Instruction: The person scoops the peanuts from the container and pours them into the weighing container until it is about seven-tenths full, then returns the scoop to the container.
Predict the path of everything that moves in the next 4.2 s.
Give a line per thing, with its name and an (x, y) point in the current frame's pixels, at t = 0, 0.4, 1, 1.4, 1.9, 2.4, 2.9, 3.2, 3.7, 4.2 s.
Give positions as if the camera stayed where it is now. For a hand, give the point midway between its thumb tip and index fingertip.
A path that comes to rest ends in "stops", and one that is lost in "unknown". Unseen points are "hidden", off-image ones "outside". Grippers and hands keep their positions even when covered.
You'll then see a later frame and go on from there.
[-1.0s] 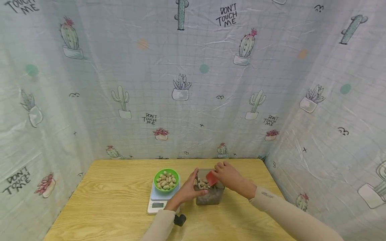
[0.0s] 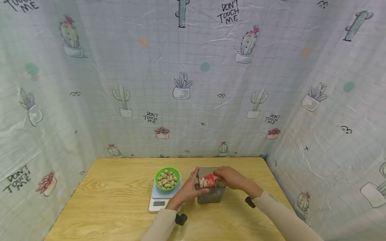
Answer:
red plastic scoop: (210, 180) (212, 178) (216, 174) (212, 169) (200, 165) (188, 167) (182, 170) (180, 171) (179, 171) (186, 164)
scoopful of peanuts: (204, 182) (206, 179) (208, 173) (205, 168) (193, 165) (181, 166) (174, 170) (173, 173) (172, 177) hidden
left hand: (202, 178) (202, 178) (201, 178) (196, 172) (180, 169) (166, 174) (163, 180) (163, 181) (163, 180) (162, 177)
right hand: (214, 180) (218, 178) (222, 175) (218, 170) (206, 166) (195, 168) (187, 169) (186, 170) (183, 168) (192, 164)

